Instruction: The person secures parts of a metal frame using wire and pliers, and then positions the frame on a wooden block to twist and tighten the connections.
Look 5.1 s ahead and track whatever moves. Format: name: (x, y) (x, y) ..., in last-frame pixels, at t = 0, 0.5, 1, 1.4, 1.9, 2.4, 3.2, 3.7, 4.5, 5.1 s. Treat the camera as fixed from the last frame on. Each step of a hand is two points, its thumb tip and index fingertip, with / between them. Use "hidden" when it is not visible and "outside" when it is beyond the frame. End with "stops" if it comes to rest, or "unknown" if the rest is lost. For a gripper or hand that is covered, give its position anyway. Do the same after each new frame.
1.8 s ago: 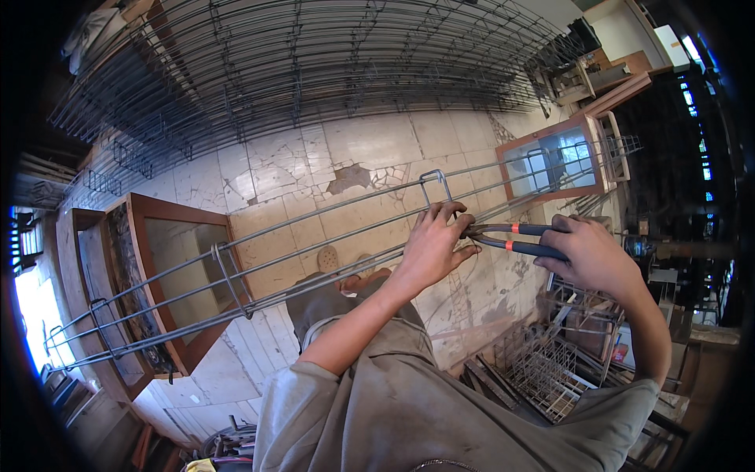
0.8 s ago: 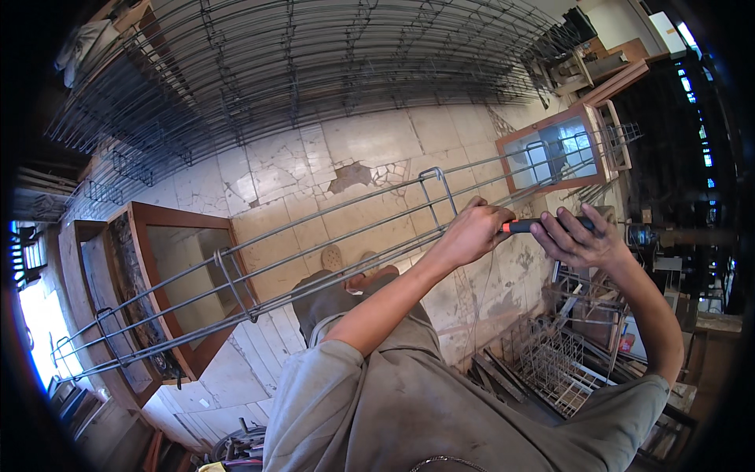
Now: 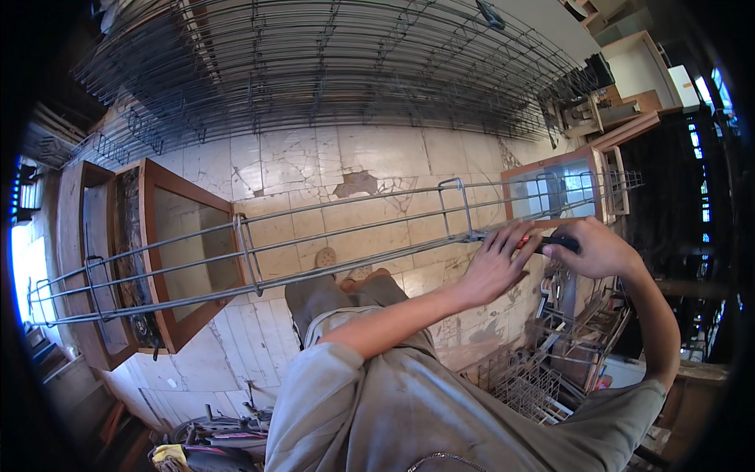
black pliers with orange bands: (524, 242) (522, 238) (522, 246) (522, 238) (522, 237) (523, 251) (521, 264) (516, 266) stops
left hand: (527, 269)/(531, 245) (525, 251)/(529, 228) (480, 255)/(469, 228) (463, 249)/(454, 238) (463, 248)/(455, 239) (466, 253)/(465, 226) (511, 276)/(522, 252) (512, 273)/(526, 250) (506, 275)/(523, 258) (508, 272)/(523, 256)
right hand: (548, 251)/(558, 243) (551, 258)/(544, 239) (549, 274)/(556, 235) (549, 262)/(550, 227) (547, 259)/(547, 228) (545, 272)/(548, 263) (555, 298)/(554, 264) (548, 284)/(541, 292) (549, 283)/(533, 306) (540, 302)/(547, 264)

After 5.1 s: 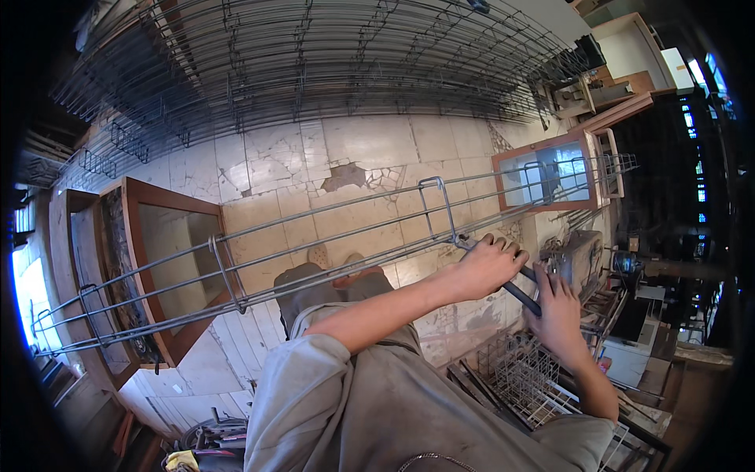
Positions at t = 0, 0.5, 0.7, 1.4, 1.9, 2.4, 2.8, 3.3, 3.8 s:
black pliers with orange bands: (503, 271) (497, 296) (470, 311) (411, 310) (329, 281) (288, 262) stops
thin tie wire: hidden hidden hidden (359, 302) (297, 394) (302, 410) (208, 419) (220, 421) (156, 419)
left hand: (498, 273)/(514, 257) (501, 306)/(500, 284) (504, 245)/(491, 252) (386, 351)/(396, 350) (333, 418)/(343, 408) (304, 423)/(310, 411) (219, 421)/(227, 424) (204, 418)/(211, 424) (168, 434)/(170, 421)
right hand: (531, 303)/(538, 265) (520, 330)/(510, 327) (492, 350)/(476, 316) (426, 333)/(417, 304) (346, 302)/(341, 279) (301, 292)/(300, 268) (296, 420)/(285, 408) (223, 422)/(223, 419) (145, 408)/(151, 407)

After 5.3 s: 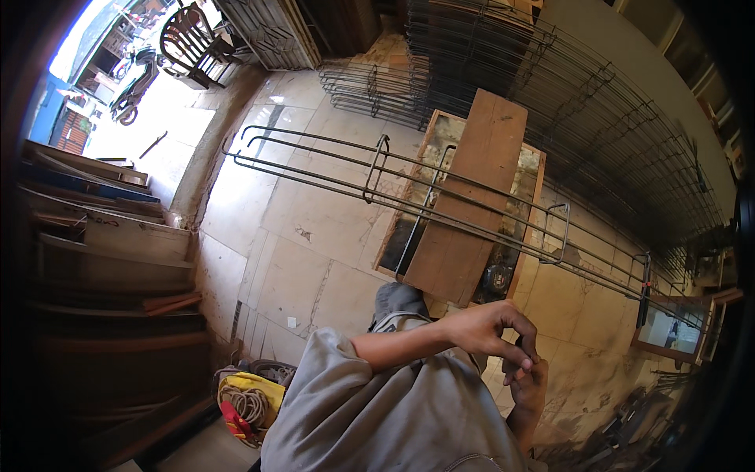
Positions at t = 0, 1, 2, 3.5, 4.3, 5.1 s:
left hand: (523, 370)/(526, 364) (546, 269)/(554, 245) (546, 271)/(552, 242) (541, 255)/(540, 248) (542, 257)/(545, 249) (546, 261)/(552, 249)
right hand: (518, 374)/(508, 372) (565, 339)/(559, 341) (526, 281)/(521, 281) (540, 267)/(540, 269) (540, 275)/(535, 273) (551, 277)/(550, 265)

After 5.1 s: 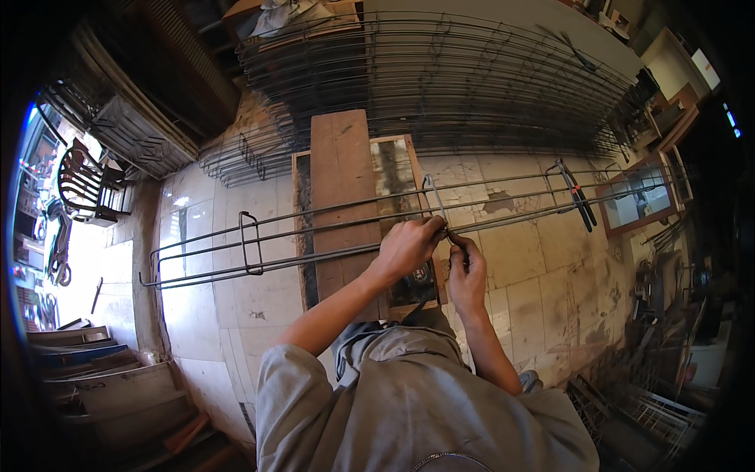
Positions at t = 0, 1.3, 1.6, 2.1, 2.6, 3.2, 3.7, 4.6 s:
left hand: (442, 236)/(442, 222) (449, 239)/(438, 229) (449, 239)/(435, 233) (451, 243)/(435, 233) (443, 242)/(430, 235) (453, 236)/(441, 228) stops
right hand: (457, 247)/(451, 236) (443, 202)/(440, 189) (446, 191)/(443, 171) (442, 195)/(441, 157) (440, 195)/(443, 161) (453, 193)/(446, 174) (444, 189)/(437, 177) (459, 227)/(451, 212)

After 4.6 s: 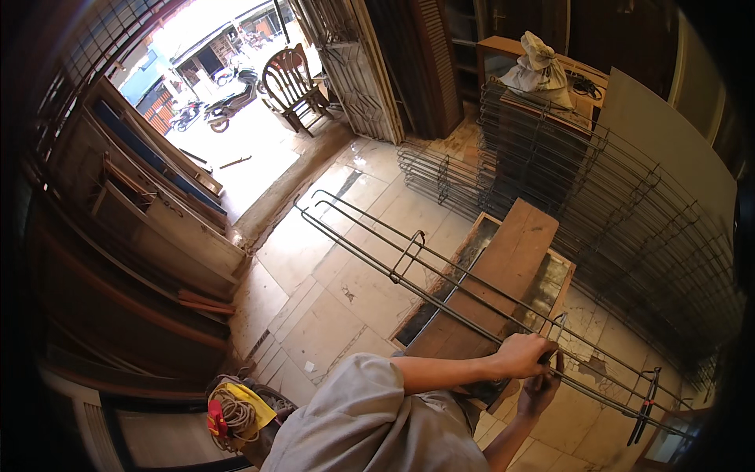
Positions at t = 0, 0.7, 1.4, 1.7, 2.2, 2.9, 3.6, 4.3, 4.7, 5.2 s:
thin tie wire: hidden hidden (541, 368) (549, 368) (599, 301) (581, 295) (558, 354) (535, 350) hidden hidden
left hand: (542, 368)/(545, 354) (544, 370)/(544, 357) (541, 364)/(540, 353) (538, 362)/(544, 357) (539, 362)/(541, 355) (547, 352)/(543, 350) (560, 353)/(560, 346) (533, 348)/(533, 341) (497, 370)/(500, 363) (516, 370)/(518, 359)
right hand: (554, 368)/(557, 352) (533, 379)/(546, 370) (539, 381)/(545, 377) (553, 381)/(560, 382) (535, 338)/(524, 321) (545, 367)/(552, 366) (536, 371)/(544, 367) (532, 388)/(545, 355) (545, 376)/(554, 366) (580, 393)/(593, 388)

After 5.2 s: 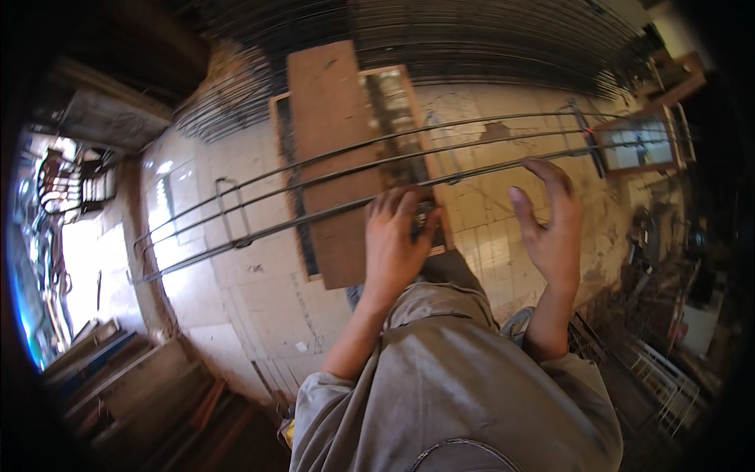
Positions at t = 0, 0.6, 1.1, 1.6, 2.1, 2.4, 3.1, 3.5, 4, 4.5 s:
black pliers with orange bands: (587, 135) (586, 138) (592, 165) (597, 226) (516, 180) (512, 176) (514, 171) (510, 174) (518, 168) (526, 182)
thin tie wire: hidden hidden hidden (495, 212) (470, 174) (474, 176) (472, 175) (463, 177) (467, 178) hidden
left hand: (438, 209)/(429, 198) (452, 193)/(439, 183) (454, 185)/(453, 178) (463, 179)/(467, 169) (460, 169)/(459, 163) (463, 171)/(462, 163) (470, 174)/(462, 148) (548, 189)/(543, 152) (549, 173)/(539, 132) (502, 198)/(479, 154)
right hand: (530, 182)/(539, 167) (583, 170)/(593, 159) (587, 192)/(593, 189) (603, 264)/(607, 257) (582, 216)/(578, 197) (582, 203)/(579, 188) (580, 184)/(562, 150) (557, 177)/(577, 180) (578, 159)/(545, 138) (576, 188)/(591, 189)

